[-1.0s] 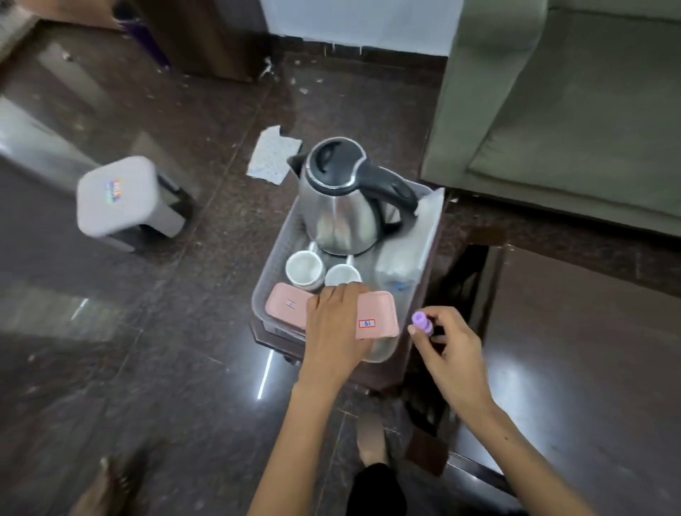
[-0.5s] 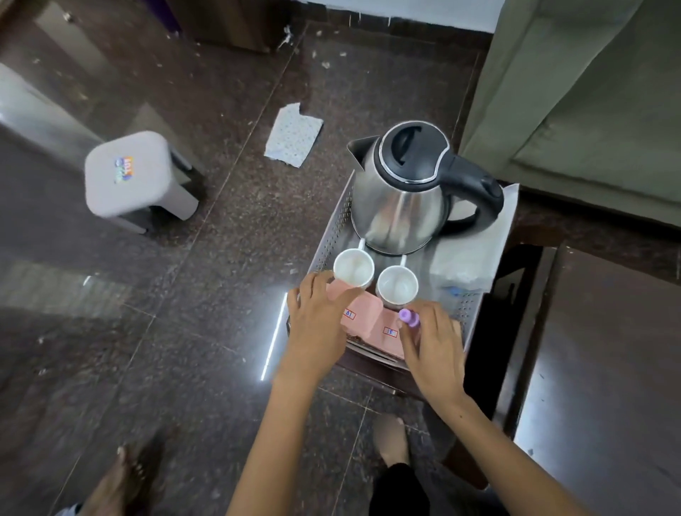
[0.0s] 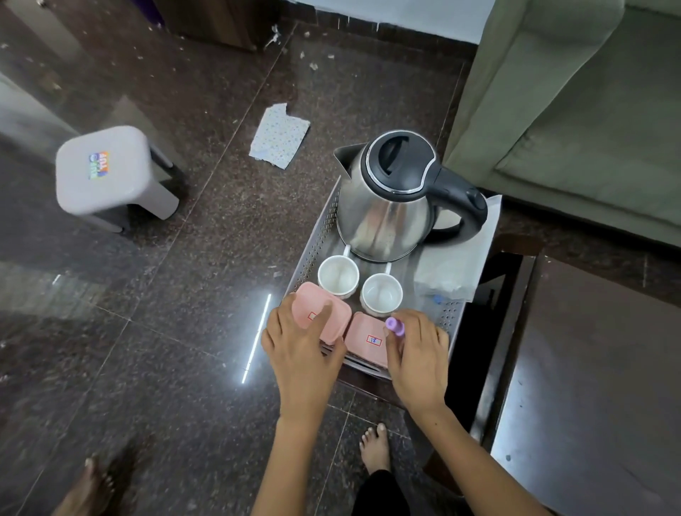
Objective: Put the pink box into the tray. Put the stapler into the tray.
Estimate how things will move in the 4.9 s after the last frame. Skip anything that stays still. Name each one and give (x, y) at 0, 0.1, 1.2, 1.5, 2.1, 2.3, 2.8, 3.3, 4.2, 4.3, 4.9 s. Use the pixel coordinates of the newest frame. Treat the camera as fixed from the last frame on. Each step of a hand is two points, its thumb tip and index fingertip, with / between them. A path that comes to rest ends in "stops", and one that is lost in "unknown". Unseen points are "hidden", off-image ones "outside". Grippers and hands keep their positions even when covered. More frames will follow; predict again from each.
small purple bottle: (395, 327) (394, 327) (402, 317) stops
left hand: (340, 342)/(330, 310) (340, 342)/(329, 310) (344, 331)/(329, 308) (364, 340)/(357, 314) outside outside outside outside outside outside outside
right hand: (392, 330)/(394, 321) (392, 329)/(393, 322) (402, 328)/(400, 321) (399, 344)/(399, 345) outside outside outside outside outside outside outside

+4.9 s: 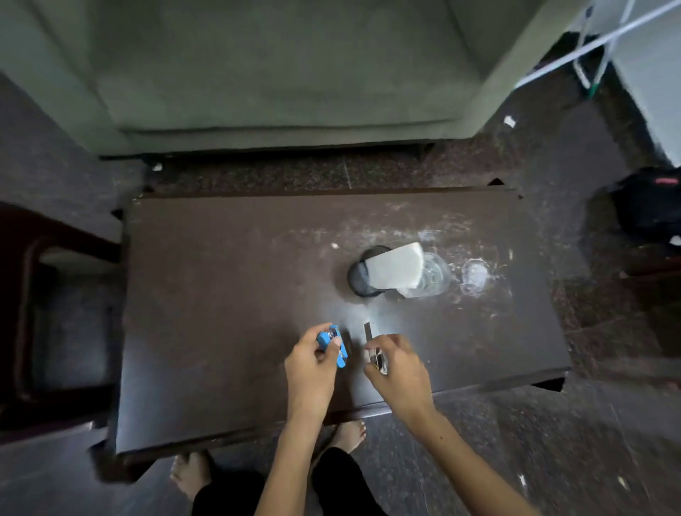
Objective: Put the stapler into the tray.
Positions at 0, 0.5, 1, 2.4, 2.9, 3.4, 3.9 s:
blue stapler: (333, 345) outside outside outside outside outside outside
yellow and silver stapler: (375, 349) outside outside outside stops
left hand: (334, 340)/(334, 327) outside outside outside outside outside outside
right hand: (370, 365)/(364, 347) outside outside outside outside outside outside

